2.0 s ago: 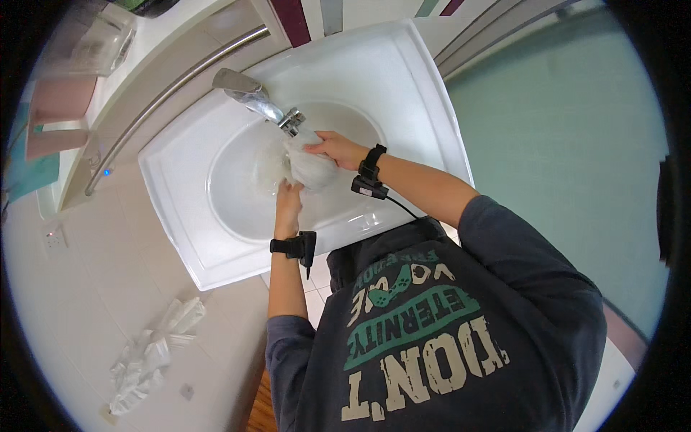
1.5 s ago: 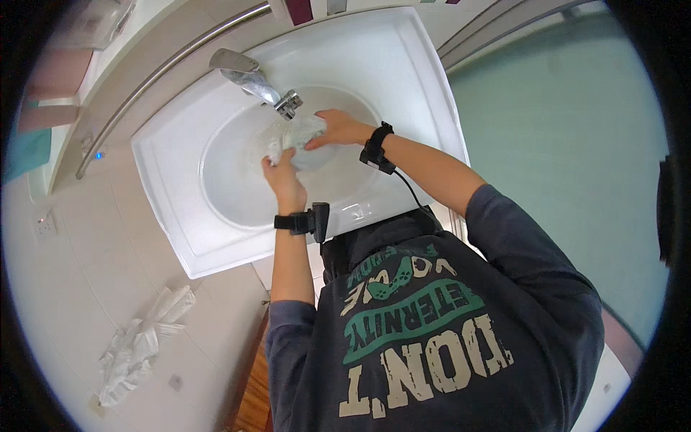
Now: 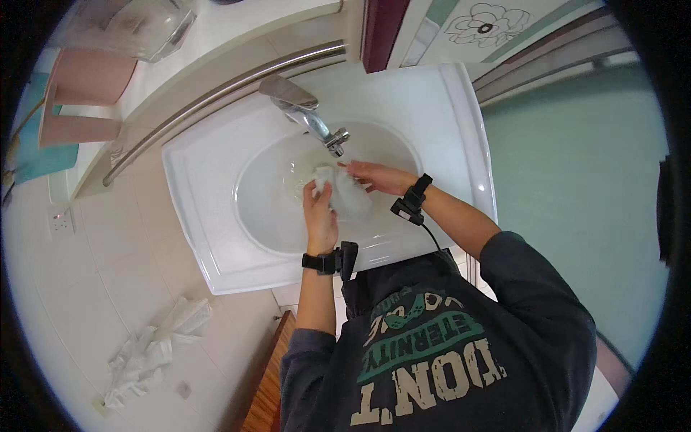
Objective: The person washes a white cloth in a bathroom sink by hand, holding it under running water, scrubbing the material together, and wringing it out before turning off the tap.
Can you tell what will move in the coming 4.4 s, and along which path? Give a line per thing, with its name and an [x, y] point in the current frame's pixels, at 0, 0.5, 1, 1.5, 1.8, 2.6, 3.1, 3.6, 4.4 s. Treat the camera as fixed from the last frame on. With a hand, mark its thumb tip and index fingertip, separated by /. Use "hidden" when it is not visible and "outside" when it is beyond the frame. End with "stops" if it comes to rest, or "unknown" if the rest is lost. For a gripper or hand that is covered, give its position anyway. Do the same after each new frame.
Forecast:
white cloth: [344, 191] [327, 190] [303, 202] [376, 176] [377, 173] [297, 198] [354, 172] [303, 198] [308, 196]
left hand: [329, 186]/[320, 181] [309, 196]/[295, 192] [248, 245]/[241, 254] [332, 232]/[327, 222] [372, 191]/[360, 167] [241, 210]/[240, 208] [358, 186]/[350, 169] [281, 188]/[289, 187] [236, 214]/[246, 209]
right hand: [350, 170]/[343, 171] [357, 166]/[353, 159] [376, 145]/[365, 141] [414, 121]/[394, 115] [394, 151]/[369, 138] [354, 145]/[348, 149] [376, 175]/[358, 157] [340, 192]/[327, 165] [367, 162]/[368, 150]

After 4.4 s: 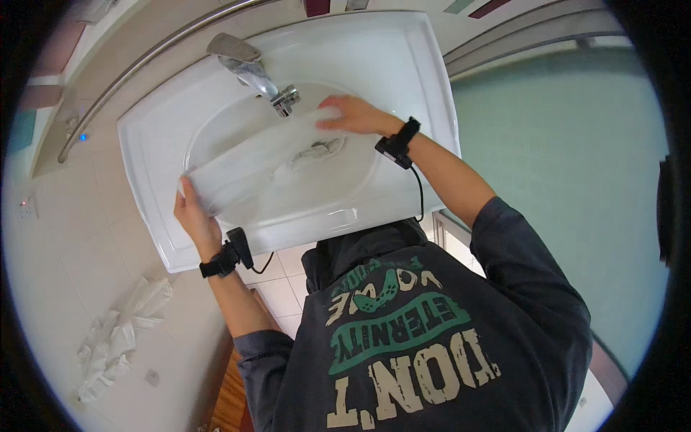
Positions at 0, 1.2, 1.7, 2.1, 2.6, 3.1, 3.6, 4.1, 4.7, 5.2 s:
white cloth: [259, 159] [270, 155] [276, 162] [280, 144] [257, 162] [298, 144] [272, 152] [329, 132] [224, 161] [285, 150]
left hand: [184, 179]/[195, 174] [248, 157]/[238, 167] [238, 180]/[225, 176] [259, 153]/[257, 143] [189, 173]/[195, 168] [298, 148]/[293, 137] [226, 172]/[218, 167] [289, 130]/[289, 130] [124, 190]/[128, 178] [261, 170]/[246, 155]
right hand: [323, 123]/[324, 111] [307, 154]/[297, 131] [296, 136]/[300, 126] [307, 143]/[300, 127] [295, 111]/[293, 112] [310, 147]/[297, 135] [309, 113]/[307, 115] [357, 101]/[343, 90] [316, 136]/[310, 126] [300, 130]/[301, 123]

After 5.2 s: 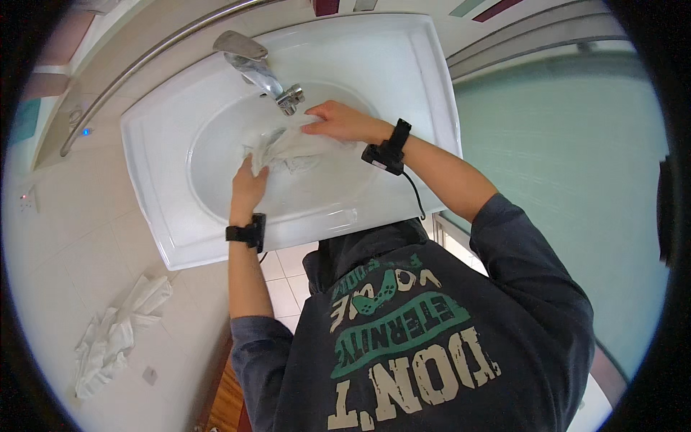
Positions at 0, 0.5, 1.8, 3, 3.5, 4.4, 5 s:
white cloth: [287, 149] [291, 143] [300, 144] [273, 140] [305, 133] [255, 150] [261, 157]
left hand: [263, 169]/[248, 154] [266, 152]/[255, 157] [285, 137]/[286, 131] [220, 148]/[206, 151] [307, 149]/[298, 130] [146, 186]/[143, 190] [175, 184]/[182, 187]
right hand: [304, 130]/[304, 122] [336, 143]/[323, 126] [307, 126]/[303, 111] [322, 119]/[318, 108] [321, 144]/[309, 126] [325, 110]/[321, 110] [316, 117]/[314, 117]

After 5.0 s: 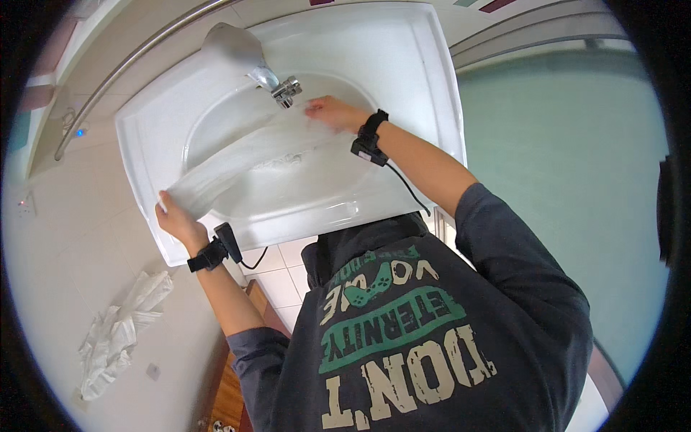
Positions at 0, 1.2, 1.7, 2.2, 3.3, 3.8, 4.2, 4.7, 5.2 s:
white cloth: [254, 154] [205, 180] [276, 147] [290, 140] [278, 150] [293, 138] [287, 153] [234, 153] [284, 122]
left hand: [167, 186]/[175, 188] [124, 223]/[113, 221] [249, 175]/[230, 159] [289, 146]/[279, 142] [262, 130]/[270, 146] [268, 125]/[273, 128] [261, 148]/[262, 141] [144, 204]/[148, 191] [286, 148]/[274, 140]
right hand: [309, 111]/[308, 111] [300, 143]/[300, 121] [319, 132]/[305, 110] [310, 128]/[304, 116] [289, 139]/[291, 139] [311, 111]/[323, 111] [320, 161]/[314, 139] [305, 116]/[301, 103] [297, 145]/[289, 121]

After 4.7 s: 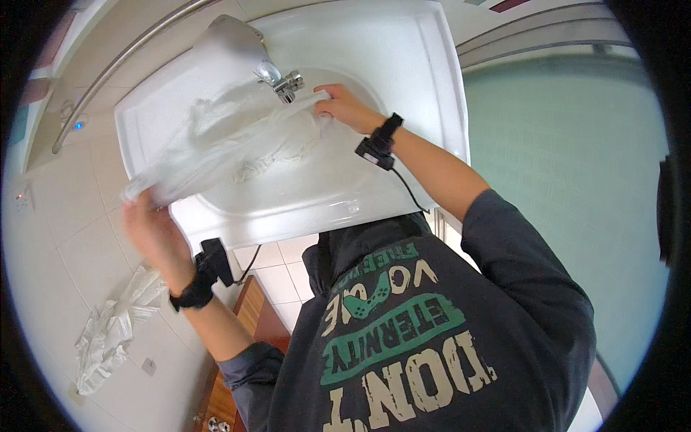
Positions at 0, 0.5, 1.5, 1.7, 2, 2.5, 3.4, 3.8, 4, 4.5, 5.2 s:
white cloth: [238, 144] [291, 113] [279, 139] [280, 162] [276, 147] [284, 150] [296, 158] [296, 173] [305, 165] [283, 154] [286, 148]
left hand: [144, 194]/[147, 181] [291, 140]/[280, 132] [233, 173]/[232, 168] [254, 159]/[270, 153] [271, 153]/[281, 138] [266, 146]/[279, 136] [261, 147]/[284, 131] [277, 158]/[284, 148] [291, 170]/[293, 157] [277, 155]/[286, 141] [260, 136]/[264, 134]
right hand: [312, 108]/[307, 95] [305, 135]/[298, 110] [305, 140]/[294, 115] [293, 165]/[269, 145] [295, 151]/[275, 131] [327, 91]/[312, 66] [313, 166]/[288, 108] [318, 174]/[291, 154] [329, 173]/[304, 161] [301, 161]/[279, 132] [305, 162]/[283, 105]

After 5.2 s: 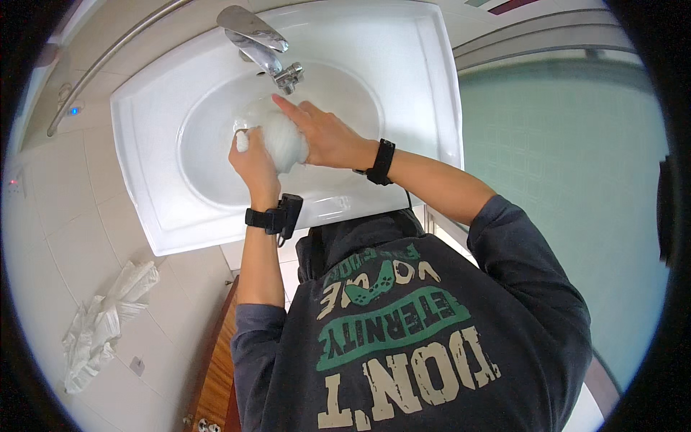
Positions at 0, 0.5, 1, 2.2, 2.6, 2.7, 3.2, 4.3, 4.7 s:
white cloth: [280, 141] [305, 148] [274, 147] [292, 151] [303, 181] [307, 176] [301, 135] [226, 129] [302, 237]
left hand: [254, 128]/[258, 127] [294, 141]/[287, 134] [269, 142]/[271, 132] [233, 142]/[257, 124] [311, 201]/[329, 168] [327, 196]/[320, 170] [303, 149]/[288, 124] [242, 116]/[241, 101] [295, 205]/[292, 201]
right hand: [298, 156]/[279, 98] [325, 165]/[303, 153] [309, 141]/[260, 131] [310, 137]/[294, 122] [297, 145]/[255, 160] [300, 148]/[274, 153] [313, 131]/[309, 129] [267, 162]/[260, 153] [281, 205]/[273, 193]

